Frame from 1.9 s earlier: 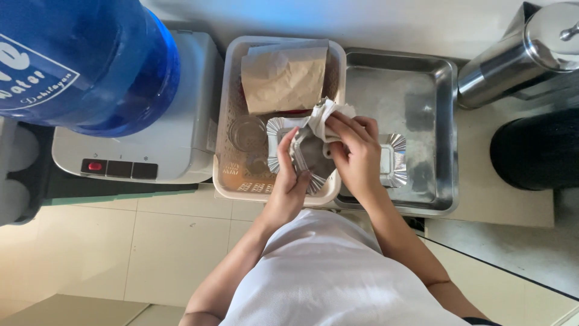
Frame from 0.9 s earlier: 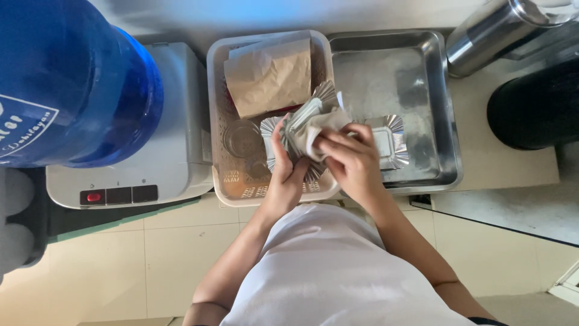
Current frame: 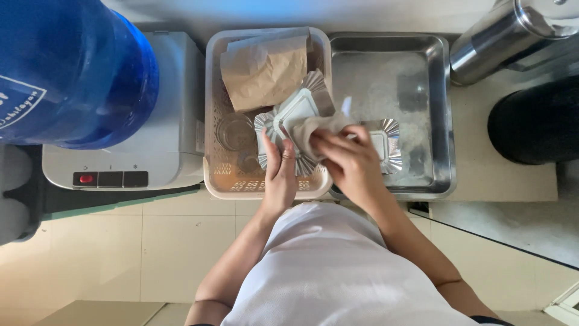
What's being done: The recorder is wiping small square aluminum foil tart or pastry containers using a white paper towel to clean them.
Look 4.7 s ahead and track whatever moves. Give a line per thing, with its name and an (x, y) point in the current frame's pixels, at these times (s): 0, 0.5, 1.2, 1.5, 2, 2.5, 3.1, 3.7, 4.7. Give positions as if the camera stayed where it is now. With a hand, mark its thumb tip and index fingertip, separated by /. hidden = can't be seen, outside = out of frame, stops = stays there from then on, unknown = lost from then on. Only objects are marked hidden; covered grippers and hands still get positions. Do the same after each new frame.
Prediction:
white paper towel: (318, 129) (352, 129) (436, 118) (443, 116) (431, 107) (389, 108) (318, 124) (303, 123) (298, 115)
square foil container: (301, 118) (323, 121) (372, 132) (381, 135) (371, 131) (381, 135) stops
square foil container: (268, 139) (268, 139) (268, 139) (268, 139) (268, 139) (268, 139) (268, 139) (294, 132) (299, 126)
left hand: (288, 146)/(274, 125) (302, 143)/(289, 120) (346, 133)/(338, 105) (359, 138)/(347, 100) (344, 150)/(338, 137) (366, 142)/(349, 124) (278, 137)/(268, 134) (271, 140)/(264, 140) (288, 152)/(287, 96)
right hand: (324, 157)/(313, 140) (352, 155)/(344, 136) (435, 141)/(435, 120) (450, 137)/(450, 116) (441, 121)/(436, 100) (407, 120)/(398, 102) (340, 132)/(326, 119) (319, 134)/(309, 120) (306, 142)/(295, 121)

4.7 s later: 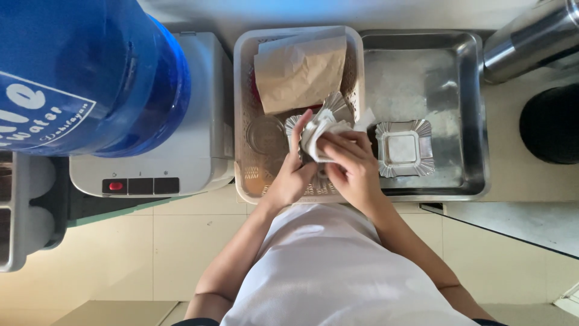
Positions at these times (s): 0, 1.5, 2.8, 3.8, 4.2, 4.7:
white paper towel: (323, 133) (410, 125) (321, 149) (389, 141) (414, 131) (431, 131)
square foil container: (321, 140) (402, 154) (317, 156) (394, 140) (413, 140) (418, 125)
left hand: (313, 168)/(312, 114) (377, 150)/(389, 120) (290, 161)/(304, 128) (367, 142)/(381, 114) (391, 139)/(404, 114) (388, 122)/(404, 101)
right hand: (331, 159)/(321, 139) (416, 147)/(414, 125) (337, 168)/(321, 161) (390, 171)/(382, 150) (419, 157)/(419, 131) (430, 152)/(424, 143)

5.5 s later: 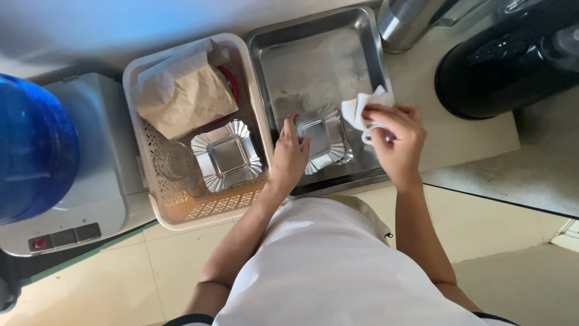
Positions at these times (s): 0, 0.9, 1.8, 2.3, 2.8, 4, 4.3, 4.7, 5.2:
white paper towel: (365, 109) (286, 135) (232, 163) (228, 163) (227, 154) (234, 177) (227, 163) (211, 176) (216, 166)
square foil container: (226, 155) (226, 155) (238, 156) (223, 163) (242, 172) (243, 182) (232, 192) (202, 199) (202, 182)
left hand: (308, 136)/(297, 117) (266, 156)/(261, 151) (223, 175)/(213, 183) (209, 183)/(203, 187) (242, 191)/(221, 151) (246, 207)/(221, 161) (237, 219)/(208, 172) (214, 227)/(176, 183) (211, 213)/(184, 159)
right hand: (376, 125)/(367, 113) (304, 146)/(287, 138) (253, 169)/(235, 163) (251, 171)/(232, 164) (242, 176)/(222, 160) (256, 195)/(230, 183) (245, 175)/(224, 162) (233, 184)/(211, 176) (242, 174)/(216, 165)

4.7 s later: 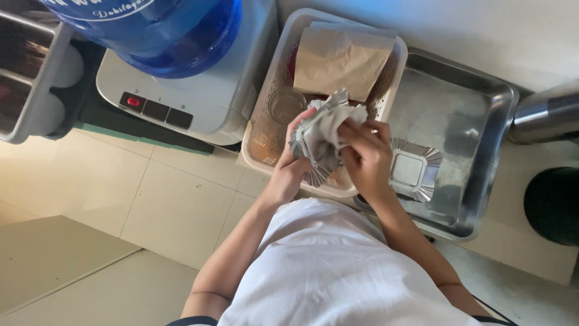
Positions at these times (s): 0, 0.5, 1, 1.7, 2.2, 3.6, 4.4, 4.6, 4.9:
white paper towel: (337, 125) (352, 120) (400, 136) (458, 159) (498, 164) (364, 129) (352, 124) (360, 116) (382, 113)
square foil container: (319, 138) (338, 122) (397, 118) (454, 130) (426, 165) (436, 158) stops
square foil container: (324, 119) (324, 119) (324, 119) (324, 119) (324, 119) (324, 119) (336, 126) (336, 124) (348, 134)
left hand: (311, 167)/(310, 109) (320, 155)/(335, 95) (367, 110)/(387, 92) (406, 120)/(423, 106) (396, 155)/(402, 132) (317, 126)/(307, 129) (313, 130)/(308, 128) (313, 126)/(309, 126) (335, 136)/(333, 134)
right hand: (346, 144)/(341, 125) (363, 142)/(359, 119) (399, 159)/(396, 146) (451, 178)/(453, 160) (500, 184)/(509, 164) (378, 145)/(371, 130) (362, 142)/(358, 124) (368, 139)/(367, 119) (386, 135)/(395, 113)

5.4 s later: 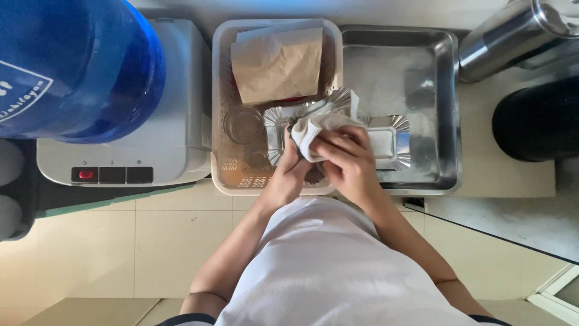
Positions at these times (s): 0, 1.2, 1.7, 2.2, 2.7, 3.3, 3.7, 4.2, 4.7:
white paper towel: (322, 131) (341, 122) (337, 124) (403, 121) (449, 116) (417, 109) (351, 123) (312, 129) (300, 129)
square foil container: (319, 131) (316, 120) (307, 118) (355, 124) (387, 134) (380, 133) (386, 135) stops
left hand: (312, 160)/(299, 119) (304, 155)/(287, 115) (294, 156)/(299, 151) (335, 138)/(324, 144) (364, 152)/(345, 111) (342, 154)/(339, 120) (329, 141)/(320, 130) (277, 147)/(261, 139) (273, 147)/(264, 148)
right hand: (329, 157)/(314, 141) (351, 143)/(340, 131) (347, 146)/(338, 134) (406, 139)/(400, 122) (454, 138)/(455, 118) (426, 128)/(422, 111) (363, 138)/(354, 124) (327, 143)/(315, 129) (314, 144)/(303, 129)

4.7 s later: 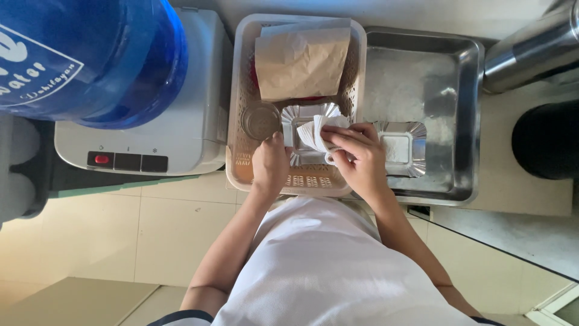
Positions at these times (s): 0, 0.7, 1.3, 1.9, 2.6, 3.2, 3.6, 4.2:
white paper towel: (321, 132) (333, 128) (379, 129) (389, 122) (353, 116) (343, 132) (379, 131) (470, 129)
square foil container: (308, 134) (315, 126) (377, 129) (379, 143) (332, 131) (329, 118) (360, 120) (398, 151)
left hand: (289, 147)/(280, 147) (296, 149)/(287, 146) (362, 151)/(362, 114) (360, 146)/(362, 126) (307, 141)/(322, 130) (306, 131)/(318, 105) (331, 127)/(341, 101) (384, 140)/(378, 121)
right hand: (334, 149)/(325, 133) (345, 146)/(338, 129) (377, 155)/(374, 136) (404, 142)/(398, 122) (361, 139)/(350, 125) (342, 157)/(334, 152) (380, 154)/(369, 145) (478, 145)/(470, 132)

